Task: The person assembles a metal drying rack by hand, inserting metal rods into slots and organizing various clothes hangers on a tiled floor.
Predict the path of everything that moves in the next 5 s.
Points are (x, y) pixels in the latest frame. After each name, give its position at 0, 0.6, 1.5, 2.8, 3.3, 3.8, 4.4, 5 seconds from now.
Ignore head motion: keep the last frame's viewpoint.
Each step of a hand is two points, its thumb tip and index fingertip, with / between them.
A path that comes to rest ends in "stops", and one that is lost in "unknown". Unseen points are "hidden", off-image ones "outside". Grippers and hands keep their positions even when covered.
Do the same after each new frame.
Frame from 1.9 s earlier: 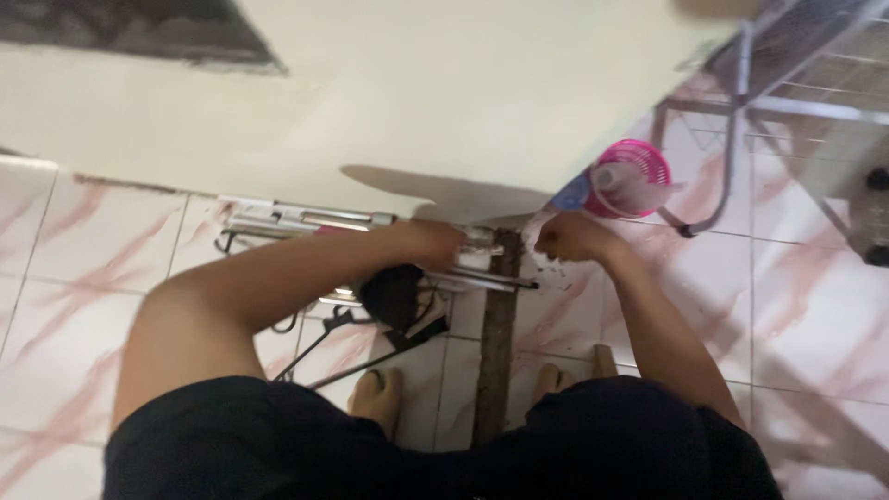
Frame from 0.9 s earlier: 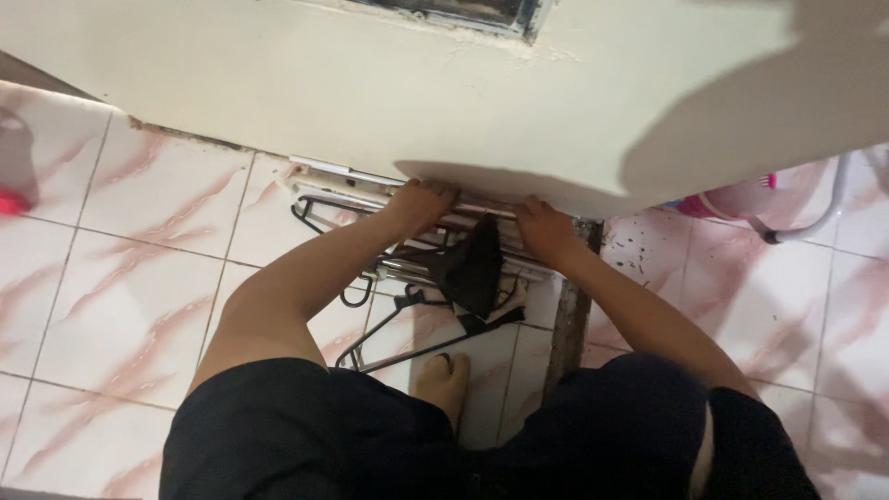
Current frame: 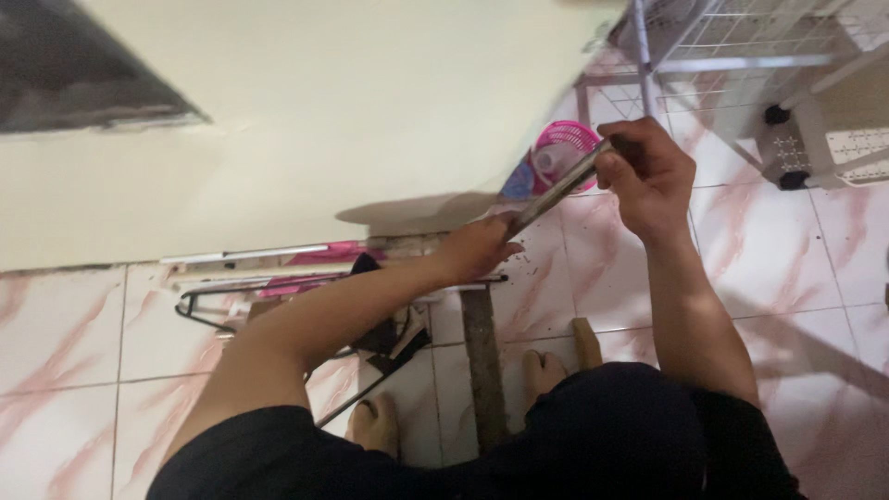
grey steel tube: (558, 190) (603, 98) (627, 125) (629, 14) (660, 32) (653, 25) outside (563, 35)
left hand: (518, 248)/(511, 225) (607, 159)/(598, 156) (604, 134)/(609, 141) (545, 131)/(531, 90) (562, 97)/(560, 40) (556, 65)/(544, 25) (537, 108)/(527, 79) (528, 150)/(505, 112)
right hand: (601, 155)/(604, 133) (636, 158)/(630, 138) (668, 187)/(670, 175) outside (650, 38)/(672, 22) (626, 38)/(648, 26) (570, 20)/outside (533, 75)/(551, 37)

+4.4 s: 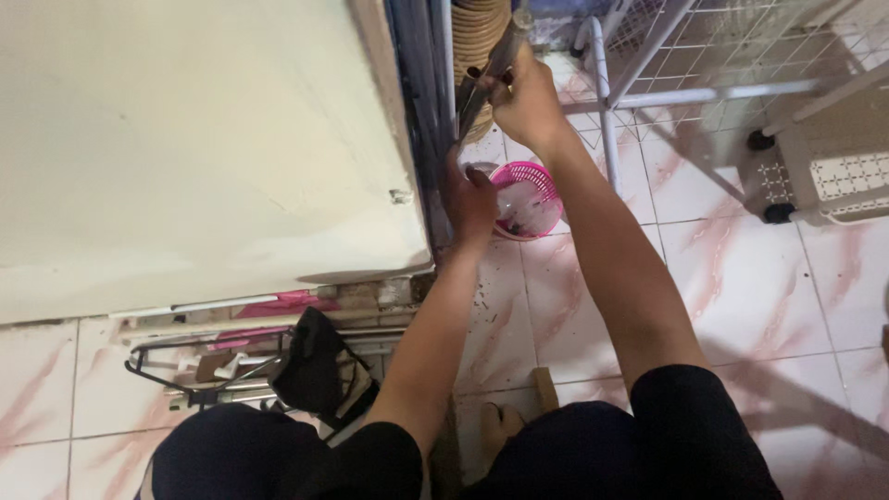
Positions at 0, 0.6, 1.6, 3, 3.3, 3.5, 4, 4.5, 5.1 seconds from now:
grey steel tube: (489, 76) (464, 111) hidden hidden hidden hidden hidden (438, 116) (438, 116)
chrome rod with pale green end: (372, 332) (372, 332) (372, 332) (406, 325) (407, 335) (404, 331) (400, 328) (471, 283) (597, 190)
black fabric piece with straps: (313, 364) (313, 364) (277, 410) (181, 432) stops
left hand: (468, 167)/(454, 138) (464, 206)/(437, 169) (290, 405)/(288, 371) (305, 373)/(310, 351) (364, 352)/(369, 338) (369, 345)/(375, 329) (361, 348)/(370, 332) (431, 339)/(435, 316) (478, 256)/(461, 236)
right hand: (490, 80)/(500, 51) (463, 131)/(477, 94) (356, 373)/(341, 332) (407, 343)/(400, 325) (407, 348)/(402, 330) (412, 347)/(401, 328) (417, 339)/(414, 328) (478, 307)/(470, 286) (629, 192)/(646, 180)

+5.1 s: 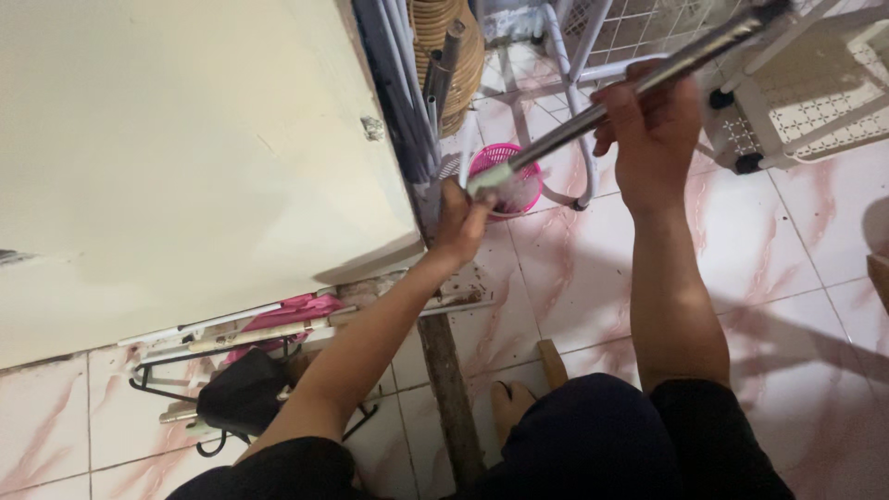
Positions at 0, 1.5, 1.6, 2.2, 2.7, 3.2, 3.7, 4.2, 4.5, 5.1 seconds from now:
chrome rod with pale green end: (590, 118) (457, 134) (457, 127) hidden hidden hidden hidden hidden hidden hidden
long worn cream pole: (326, 321) (326, 321) (326, 321) (326, 321) (326, 321) (326, 321) (326, 321) (312, 332) (329, 322) (506, 206)
thin white rod: hidden hidden hidden hidden hidden hidden (358, 332) (343, 329) (416, 301) (473, 219)
left hand: (490, 197)/(471, 186) (461, 182)/(442, 152) (460, 177)/(433, 145) (456, 183)/(427, 161) (460, 218)/(424, 187) (456, 259)/(435, 217) (420, 318)/(416, 301) (397, 321)/(399, 311) (394, 316)/(399, 306) (490, 236)/(483, 213)
right hand: (618, 92)/(632, 80) (453, 142)/(450, 134) (452, 126)/(451, 119) (405, 138)/(400, 122) (410, 159)/(408, 144) (411, 164)/(408, 153) (442, 267)/(439, 260) (438, 316)/(434, 307) (442, 318)/(447, 302) (464, 277)/(471, 266)

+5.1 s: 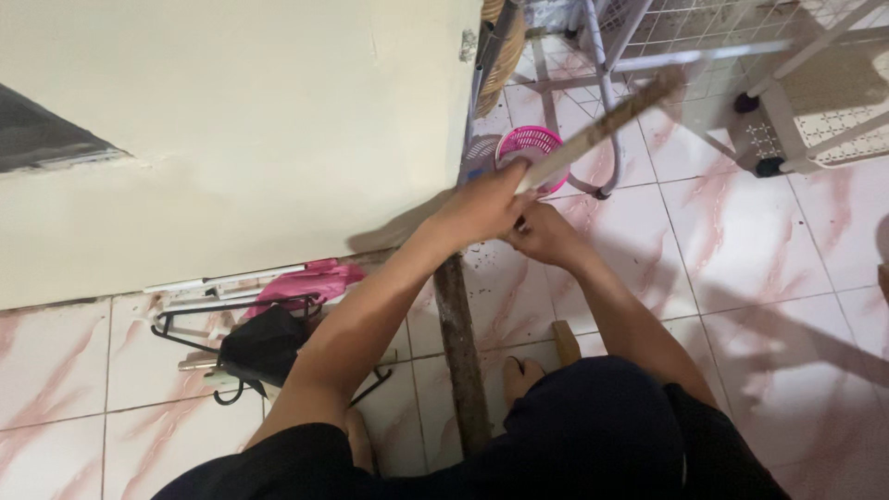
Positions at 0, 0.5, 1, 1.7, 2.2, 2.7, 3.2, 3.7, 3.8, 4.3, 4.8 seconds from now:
long worn cream pole: (556, 162) (540, 134) (549, 116) outside outside outside outside hidden hidden hidden hidden
thin white rod: (511, 183) (598, 79) (605, 64) outside outside outside outside outside outside outside outside
left hand: (532, 196)/(525, 174) (563, 144)/(558, 130) (572, 128)/(569, 114) outside outside outside outside outside outside (550, 37)/outside (516, 85)/(500, 38)
right hand: (496, 240)/(502, 231) (508, 211)/(512, 200) (568, 155)/(567, 147) outside outside outside outside outside outside outside outside

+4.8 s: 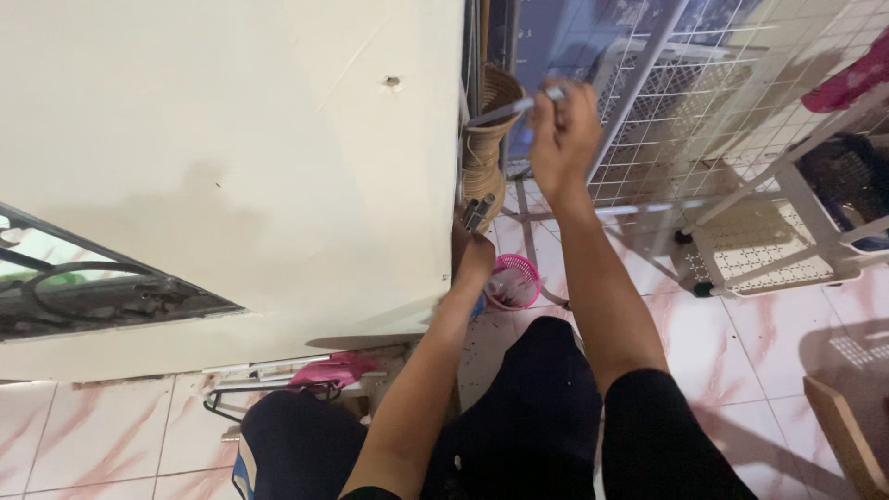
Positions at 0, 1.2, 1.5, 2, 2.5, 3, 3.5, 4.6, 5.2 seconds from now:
thin white rod: (514, 108) (460, 246) (458, 231) hidden hidden hidden hidden hidden hidden
thin white rod: hidden hidden hidden hidden hidden (467, 156) (523, 99) (578, 65) hidden
left hand: (471, 235)/(460, 206) (489, 270)/(445, 240) (480, 240)/(445, 214) (478, 209)/(454, 187) (475, 190)/(460, 171) (460, 172)/(452, 147) (460, 195)/(444, 171) (544, 146)/(513, 108) (492, 206)/(448, 165)
right hand: (541, 100)/(541, 93) (460, 207)/(463, 201) (454, 207)/(456, 205) (463, 188)/(460, 177) (461, 172)/(465, 132) (472, 174)/(472, 163) (616, 11)/(610, 1) (620, 18)/(635, 9) (493, 123)/(494, 102)

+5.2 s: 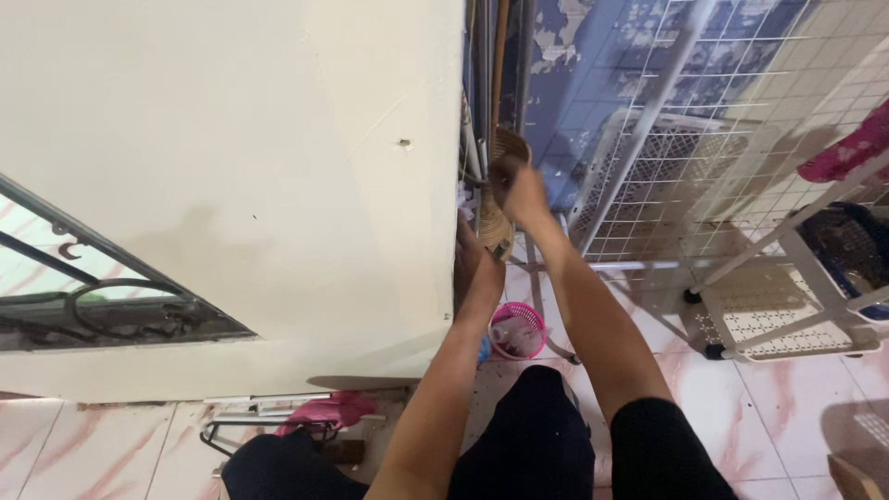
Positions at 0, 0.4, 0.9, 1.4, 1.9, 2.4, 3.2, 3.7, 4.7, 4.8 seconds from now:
thin white rod: hidden (475, 184) (589, 159) (746, 197) (548, 128) hidden hidden hidden hidden hidden
thin white rod: hidden hidden hidden hidden hidden hidden (477, 203) (526, 168) (516, 124) (491, 135)
left hand: (491, 248)/(451, 209) (487, 235)/(460, 202) (503, 225)/(479, 189) (616, 191)/(615, 168) (532, 167)/(525, 147) (489, 224)/(474, 189) (484, 230)/(453, 199) (487, 222)/(463, 196) (512, 186)/(486, 152) (494, 231)/(469, 191)
right hand: (494, 172)/(495, 154) (476, 180)/(476, 173) (718, 66)/(720, 56) outside (578, 97)/(589, 81) (509, 162)/(502, 146) (484, 208)/(486, 190) (550, 132)/(550, 122) (535, 89)/(541, 56) (504, 98)/(498, 63)

